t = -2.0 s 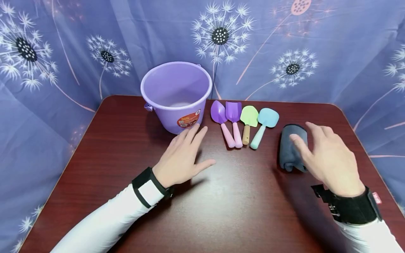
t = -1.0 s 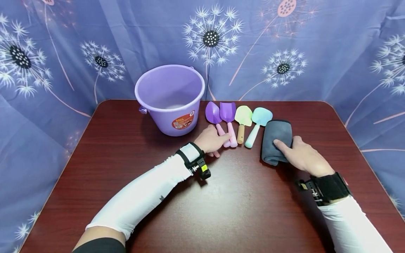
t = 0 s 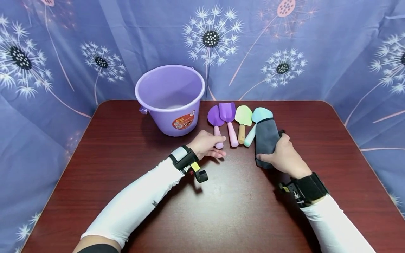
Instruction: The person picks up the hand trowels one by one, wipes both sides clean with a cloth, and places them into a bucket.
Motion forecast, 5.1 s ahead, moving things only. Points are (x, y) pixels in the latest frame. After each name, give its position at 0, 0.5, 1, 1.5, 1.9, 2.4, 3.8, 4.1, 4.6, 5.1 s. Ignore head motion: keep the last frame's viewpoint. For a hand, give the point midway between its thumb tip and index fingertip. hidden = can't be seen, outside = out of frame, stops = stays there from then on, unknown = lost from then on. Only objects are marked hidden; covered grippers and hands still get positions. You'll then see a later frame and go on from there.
pointed purple trowel with pink handle: (216, 126) (215, 129) (211, 132) (207, 134) (208, 130) (205, 123) (199, 121) (198, 120) (199, 123) (199, 127)
folded dark gray cloth: (267, 142) (273, 145) (281, 149) (283, 145) (278, 127) (248, 115) (242, 109) (241, 109) (229, 118) (224, 127)
left hand: (226, 140) (222, 141) (217, 144) (210, 145) (207, 144) (199, 141) (189, 139) (189, 138) (191, 137) (194, 134)
right hand: (273, 145) (279, 150) (289, 156) (290, 144) (288, 128) (264, 118) (260, 107) (258, 108) (245, 117) (241, 125)

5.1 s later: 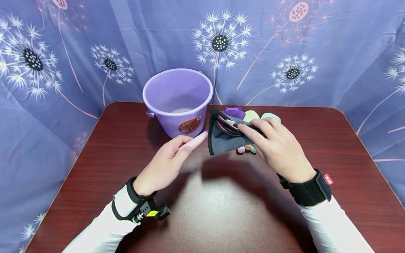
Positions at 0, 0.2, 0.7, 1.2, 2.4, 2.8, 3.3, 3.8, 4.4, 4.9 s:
folded dark gray cloth: (233, 134) (233, 134) (235, 136) (240, 131) (245, 122) (238, 124) (233, 127) (234, 132) (246, 121) (248, 120)
left hand: (202, 139) (201, 140) (193, 142) (195, 142) (197, 145) (200, 148) (202, 149) (202, 152) (201, 149) (198, 146)
right hand: (250, 131) (249, 132) (252, 132) (254, 127) (257, 124) (252, 129) (248, 132) (250, 131) (262, 122) (266, 121)

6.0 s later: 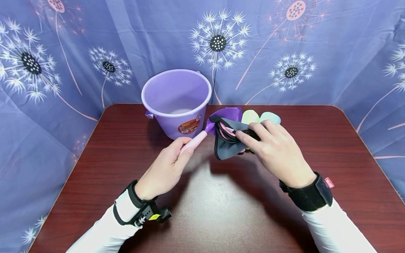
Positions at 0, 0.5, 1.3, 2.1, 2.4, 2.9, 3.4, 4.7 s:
pointed purple trowel with pink handle: (207, 131) (209, 139) (211, 139) (207, 133) (207, 132) (209, 133) (209, 133) (215, 144)
folded dark gray cloth: (235, 136) (236, 141) (242, 131) (252, 120) (251, 119) (238, 134) (238, 139) (238, 137)
right hand: (246, 134) (243, 139) (257, 126) (268, 118) (265, 119) (248, 130) (249, 135) (252, 133)

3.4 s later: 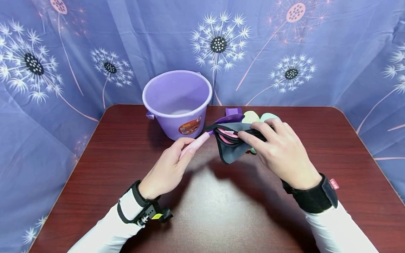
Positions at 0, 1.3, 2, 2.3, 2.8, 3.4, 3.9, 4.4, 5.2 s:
pointed purple trowel with pink handle: (209, 134) (216, 144) (223, 149) (221, 146) (216, 140) (215, 139) (212, 138) (214, 137) (212, 134)
folded dark gray cloth: (238, 139) (238, 138) (244, 129) (248, 124) (249, 125) (238, 130) (238, 131) (248, 123) (253, 120)
left hand: (201, 144) (197, 149) (206, 153) (203, 151) (197, 145) (197, 145) (196, 144) stops
right hand: (249, 135) (252, 133) (259, 129) (262, 128) (261, 130) (247, 137) (250, 133) (262, 125) (266, 124)

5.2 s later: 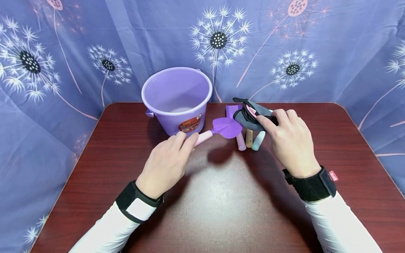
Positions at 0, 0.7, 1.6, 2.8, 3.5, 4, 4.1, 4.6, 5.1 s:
pointed purple trowel with pink handle: (212, 132) (209, 129) (209, 130) (211, 131) (217, 140) (219, 143) (220, 144) (217, 142) (217, 140)
folded dark gray cloth: (254, 117) (251, 120) (238, 127) (252, 119) (251, 125) (243, 130) (242, 131) (237, 132) (238, 130)
left hand: (195, 141) (194, 139) (193, 140) (194, 140) (199, 147) stops
right hand: (267, 121) (261, 124) (248, 130) (264, 124) (262, 128) (252, 133) (249, 135) stops

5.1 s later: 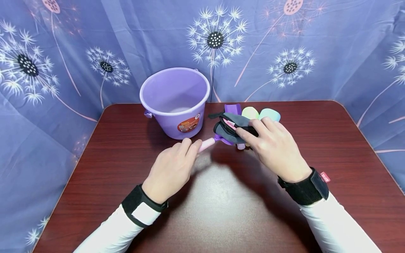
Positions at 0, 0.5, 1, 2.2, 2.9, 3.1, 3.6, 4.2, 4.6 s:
pointed purple trowel with pink handle: (215, 139) (214, 137) (212, 134) (210, 135) (213, 142) (213, 140) (208, 126) (175, 88) (164, 85)
folded dark gray cloth: (236, 129) (244, 124) (249, 121) (244, 124) (242, 129) (250, 124) (274, 108) (268, 117) (262, 126)
left hand: (198, 147) (197, 145) (196, 144) (197, 147) (200, 152) (200, 152) (193, 140) (157, 99) (149, 89)
right hand: (246, 131) (255, 127) (258, 125) (255, 128) (252, 129) (263, 125) (291, 110) (285, 119) (278, 129)

